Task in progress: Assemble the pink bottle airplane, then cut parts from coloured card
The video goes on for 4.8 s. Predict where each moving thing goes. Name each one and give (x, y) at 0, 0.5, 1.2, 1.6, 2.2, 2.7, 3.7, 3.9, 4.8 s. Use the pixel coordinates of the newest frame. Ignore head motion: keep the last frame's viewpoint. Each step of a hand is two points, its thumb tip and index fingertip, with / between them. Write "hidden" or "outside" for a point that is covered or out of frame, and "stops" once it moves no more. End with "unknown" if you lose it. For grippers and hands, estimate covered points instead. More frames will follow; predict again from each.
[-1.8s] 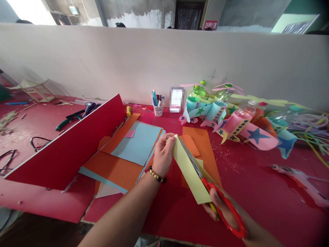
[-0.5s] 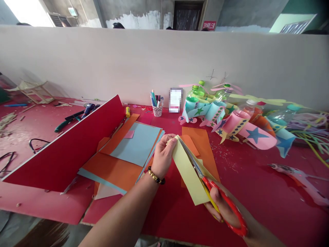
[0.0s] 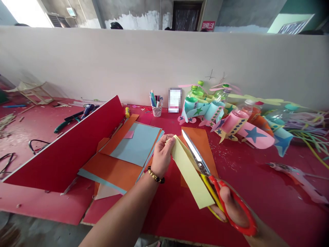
scissors with red and yellow handles: (210, 178) (246, 181) (248, 181) (257, 184) stops
yellow card strip: (192, 174) (179, 160) (167, 148) (185, 172) (201, 166) (202, 173) (199, 171) stops
yellow card sheet: (192, 158) (201, 165) (191, 156) (184, 149) stops
left hand: (174, 138)/(176, 141) (171, 139)/(170, 145) (158, 131)/(158, 136) (179, 142)/(177, 148) (197, 161)/(194, 156) (197, 157)/(194, 162) (202, 171)/(193, 171) (201, 169)/(191, 171) (201, 166)/(190, 168)
right hand: (222, 186)/(204, 195) (242, 191)/(248, 191) (244, 181)/(245, 186) (191, 171)/(190, 168) (201, 162)/(199, 158) (203, 160)/(198, 158) (204, 157)/(202, 159) (202, 160)/(201, 155) (202, 161)/(201, 161)

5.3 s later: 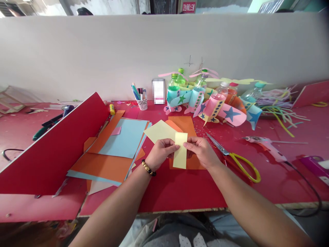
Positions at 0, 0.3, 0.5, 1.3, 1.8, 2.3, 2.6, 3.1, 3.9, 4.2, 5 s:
yellow card strip: (180, 150) (180, 149) (181, 148) (181, 150) (181, 153) (179, 154) (180, 154) (180, 141) stops
left hand: (181, 145)/(175, 149) (180, 144)/(174, 148) (180, 146)/(174, 149) (179, 146)/(176, 149) (175, 143)/(176, 146) (179, 146)/(175, 150) (180, 145)/(177, 150) (182, 144)/(176, 144) (181, 145)/(174, 141) (180, 144)/(174, 143) (179, 141)/(173, 144)
right hand: (183, 143)/(184, 146) (183, 145)/(185, 148) (184, 144)/(186, 147) (185, 145)/(183, 143) (187, 146)/(182, 146) (187, 145)/(181, 144) (182, 145)/(182, 149) (185, 136)/(185, 139) stops

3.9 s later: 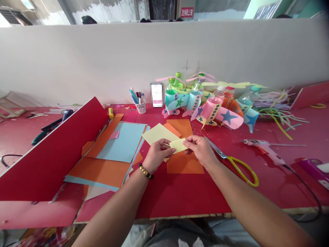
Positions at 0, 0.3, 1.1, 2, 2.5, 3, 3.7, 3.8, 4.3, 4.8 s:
yellow card strip: (178, 145) (178, 146) (178, 147) (178, 148) (178, 148) (178, 148) (202, 128) (202, 128) (192, 134) (185, 138)
yellow card sheet: (160, 134) (160, 134) (160, 134) (160, 134) (160, 134) (160, 134) (161, 137) (159, 135) (151, 130) (151, 130)
large orange card sheet: (183, 156) (183, 156) (183, 156) (183, 156) (183, 156) (183, 156) (186, 143) (182, 141) (172, 133) (172, 133)
small orange card piece: (172, 130) (172, 130) (172, 130) (172, 130) (172, 130) (172, 130) (172, 128) (170, 126) (164, 123) (164, 123)
left hand: (177, 149)/(171, 145) (177, 148)/(171, 147) (175, 146)/(170, 148) (176, 148)/(169, 152) (176, 147)/(169, 151) (173, 143)/(170, 150) (185, 169)/(186, 153) (179, 165)/(182, 151) (185, 138)/(183, 137) (185, 136)/(181, 141)
right hand: (182, 141)/(183, 144) (183, 141)/(184, 144) (181, 142)/(183, 145) (181, 143)/(185, 147) (181, 142)/(183, 146) (180, 147)/(185, 148) (206, 128)/(211, 133) (206, 129)/(210, 133) (198, 134)/(201, 138) (191, 139)/(191, 141)

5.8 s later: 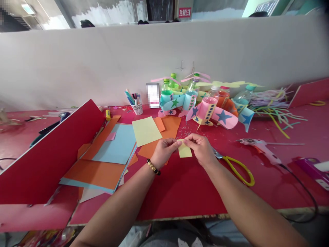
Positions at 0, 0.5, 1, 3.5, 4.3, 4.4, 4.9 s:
scissors with red and yellow handles: (226, 159) (226, 159) (223, 161) (208, 185) (207, 181) (207, 181) (216, 167)
yellow card strip: (185, 149) (178, 142) (177, 141) (179, 145) (182, 148) (183, 148) (184, 150)
left hand: (183, 143)/(180, 149) (179, 142)/(175, 146) (178, 141)/(178, 141) (180, 144)/(180, 144) (184, 147)/(184, 147) (184, 147)/(184, 147) (186, 149)/(185, 150)
right hand: (183, 140)/(184, 144) (216, 148)/(216, 143) (229, 174)/(228, 167) (213, 196)/(208, 202) (214, 189)/(207, 196) (215, 191)/(206, 198) (207, 182)/(208, 181)

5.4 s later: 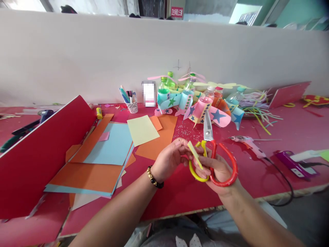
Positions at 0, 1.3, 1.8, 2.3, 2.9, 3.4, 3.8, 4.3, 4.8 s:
scissors with red and yellow handles: (210, 144) (212, 161) (211, 182) (213, 184) (213, 184) (215, 185) (219, 187) (221, 188) (223, 189)
yellow card strip: (194, 154) (183, 149) (181, 148) (188, 157) (187, 158) (187, 158) (186, 157) stops
left hand: (185, 144)/(188, 148) (187, 147)/(186, 149) (185, 146)/(184, 147) (193, 156)/(191, 154) (194, 157)/(192, 155) (193, 157)/(192, 156) (192, 158)/(192, 157) (192, 158)/(191, 156) (191, 156)/(188, 157)
right hand: (199, 158)/(199, 153) (217, 172)/(207, 174) (226, 204)/(208, 199) (226, 204)/(212, 201) (226, 201)/(214, 204) (229, 207)/(217, 206) (233, 207)/(222, 207) (234, 209)/(224, 208) (234, 212)/(225, 210)

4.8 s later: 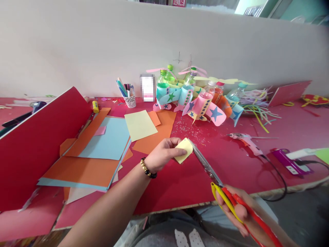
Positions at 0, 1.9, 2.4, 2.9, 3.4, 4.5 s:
scissors with red and yellow handles: (220, 185) hidden (212, 169) (214, 170) (214, 170) (189, 135)
yellow card strip: (184, 150) (175, 141) (175, 139) (174, 139) (174, 139) (164, 129)
left hand: (189, 152)/(186, 153) (179, 142)/(178, 142) (178, 142)/(177, 142) (177, 142)/(179, 140) (177, 142)/(179, 140) (167, 130)/(167, 128)

